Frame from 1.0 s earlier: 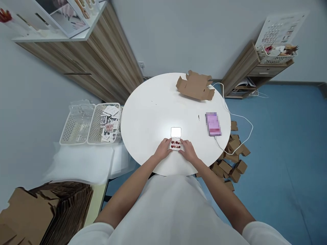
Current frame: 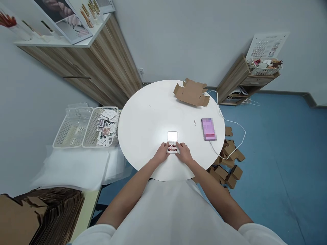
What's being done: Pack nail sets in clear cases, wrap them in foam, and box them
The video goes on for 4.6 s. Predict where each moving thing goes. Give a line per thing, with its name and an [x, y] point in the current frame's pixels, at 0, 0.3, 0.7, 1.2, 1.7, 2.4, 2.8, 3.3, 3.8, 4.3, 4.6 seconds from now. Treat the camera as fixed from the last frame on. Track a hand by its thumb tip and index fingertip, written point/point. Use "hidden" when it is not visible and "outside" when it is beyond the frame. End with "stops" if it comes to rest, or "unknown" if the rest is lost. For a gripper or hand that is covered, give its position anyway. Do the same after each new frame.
card of dark red press-on nails: [173, 148] [173, 147] [173, 147] [172, 153] [176, 154] [177, 153] [176, 154] [178, 154] [171, 149] [134, 141] [128, 133]
clear plastic hinged case: [173, 142] [173, 142] [172, 142] [172, 148] [176, 149] [177, 153] [176, 154] [178, 154] [171, 150] [134, 141] [128, 133]
left hand: [168, 154]/[170, 143] [169, 155]/[168, 142] [166, 153]/[166, 148] [167, 157]/[166, 152] [170, 158]/[169, 154] [171, 156]/[170, 153] [172, 158]/[170, 154] [175, 159]/[174, 157] [167, 157]/[164, 151] [132, 148]/[129, 142] [127, 140]/[123, 134]
right hand: [177, 154]/[176, 143] [177, 154]/[177, 142] [179, 153]/[179, 145] [178, 156]/[179, 150] [182, 146]/[181, 144] [184, 150]/[182, 147] [181, 158]/[181, 152] [182, 157]/[184, 152] [175, 153]/[177, 149] [138, 144]/[141, 138] [130, 137]/[133, 132]

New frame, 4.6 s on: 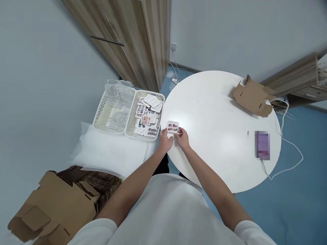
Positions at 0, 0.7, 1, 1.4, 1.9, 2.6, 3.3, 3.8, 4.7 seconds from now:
white foam wrapping sheet: [112, 152] [112, 152] [112, 152] [112, 152] [112, 152] [110, 149] [113, 147] [148, 146] [208, 152]
left hand: [172, 137]/[168, 128] [172, 143]/[165, 132] [167, 153]/[164, 144] [146, 167]/[141, 161] [137, 168]/[132, 159] [123, 159]/[126, 160] [122, 163]/[127, 161] [135, 162]/[123, 156] [207, 158]/[203, 146]
right hand: [176, 135]/[178, 128] [174, 142]/[180, 128] [177, 150]/[181, 136] [157, 163]/[152, 156] [138, 151]/[135, 147] [130, 164]/[128, 155] [127, 158]/[127, 154] [143, 146]/[144, 131] [237, 158]/[240, 148]

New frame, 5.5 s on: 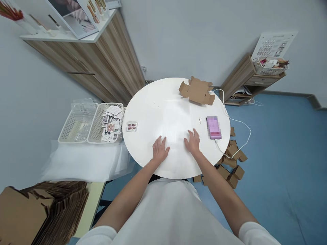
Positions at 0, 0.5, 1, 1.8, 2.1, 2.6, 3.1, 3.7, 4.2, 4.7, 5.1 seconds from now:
card of dark red press-on nails: [132, 126] [132, 126] [132, 126] [132, 126] [132, 127] [164, 140] [175, 144] [174, 149] [174, 149] hidden hidden
clear plastic hinged case: [132, 126] [132, 126] [132, 126] [132, 126] [132, 127] [164, 139] [175, 144] [174, 150] [174, 150] [174, 150] hidden
left hand: [168, 147]/[165, 139] [168, 148]/[168, 140] [167, 149]/[166, 141] [134, 135]/[128, 129] [132, 135]/[128, 128] [157, 150]/[159, 140] [168, 154]/[170, 145] [164, 160]/[165, 161] [161, 146]/[161, 148] [168, 163]/[172, 156] [168, 159]/[171, 154]

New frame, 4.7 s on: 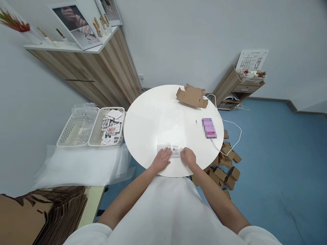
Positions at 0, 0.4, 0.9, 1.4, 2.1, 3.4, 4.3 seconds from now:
white foam wrapping sheet: [172, 138] [173, 140] [170, 149] [170, 144] [171, 145] stops
left hand: [170, 162]/[173, 155] [169, 159]/[171, 153] [165, 170]/[167, 163] [161, 155]/[163, 155] [163, 163]/[168, 154] [163, 159]/[168, 150] [161, 153]/[167, 144]
right hand: [184, 152]/[184, 153] [176, 161]/[175, 154] [173, 172]/[171, 166] [174, 153]/[174, 155] [172, 164]/[171, 157] [172, 161]/[171, 153] [177, 153]/[186, 147]

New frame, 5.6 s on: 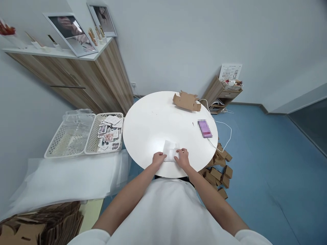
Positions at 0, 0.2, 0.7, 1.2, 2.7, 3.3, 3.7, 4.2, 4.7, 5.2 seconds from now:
white foam wrapping sheet: [171, 151] [172, 151] [173, 149] [174, 149] [172, 145] [143, 135] [134, 129] stops
left hand: [166, 156]/[165, 156] [170, 155]/[170, 156] [173, 160]/[177, 157] [174, 159]/[175, 152] [170, 150]/[167, 144] [139, 139]/[139, 137] [133, 139]/[131, 130] [136, 145]/[132, 137] [88, 199]/[82, 194] outside
right hand: [176, 158]/[177, 153] [176, 158]/[175, 154] [176, 153]/[176, 151] [176, 164]/[173, 153] [178, 148]/[177, 146] [148, 139]/[148, 137] [139, 133]/[139, 131] [142, 134]/[144, 130] [113, 177]/[110, 177] [31, 233]/[30, 226]

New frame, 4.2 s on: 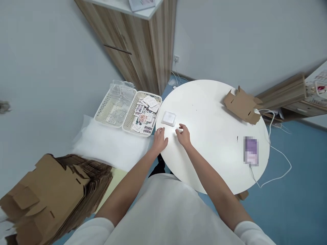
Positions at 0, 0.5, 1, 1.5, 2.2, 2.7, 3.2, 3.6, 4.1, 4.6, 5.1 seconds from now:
flat brown cardboard box blank: [43, 197] [43, 197] [43, 197] [42, 198] [53, 199] [124, 162] [201, 155] [206, 158] [207, 157] [208, 152] [206, 153]
left hand: [167, 139]/[165, 129] [119, 178]/[115, 170] [75, 212]/[74, 206] [53, 218]/[64, 208] [56, 238]/[65, 229] [93, 211]/[73, 200] [174, 170]/[175, 161] [184, 165]/[186, 158] [192, 177]/[197, 165] [192, 171]/[203, 153] [195, 172]/[205, 149]
right hand: [177, 131]/[179, 125] [141, 165]/[138, 162] [80, 183]/[80, 177] [59, 212]/[68, 203] [80, 188]/[83, 177] [164, 171]/[164, 159] [228, 179]/[227, 170] [224, 180]/[223, 175] [225, 174]/[231, 169] [224, 154]/[222, 146] [219, 168]/[222, 152]

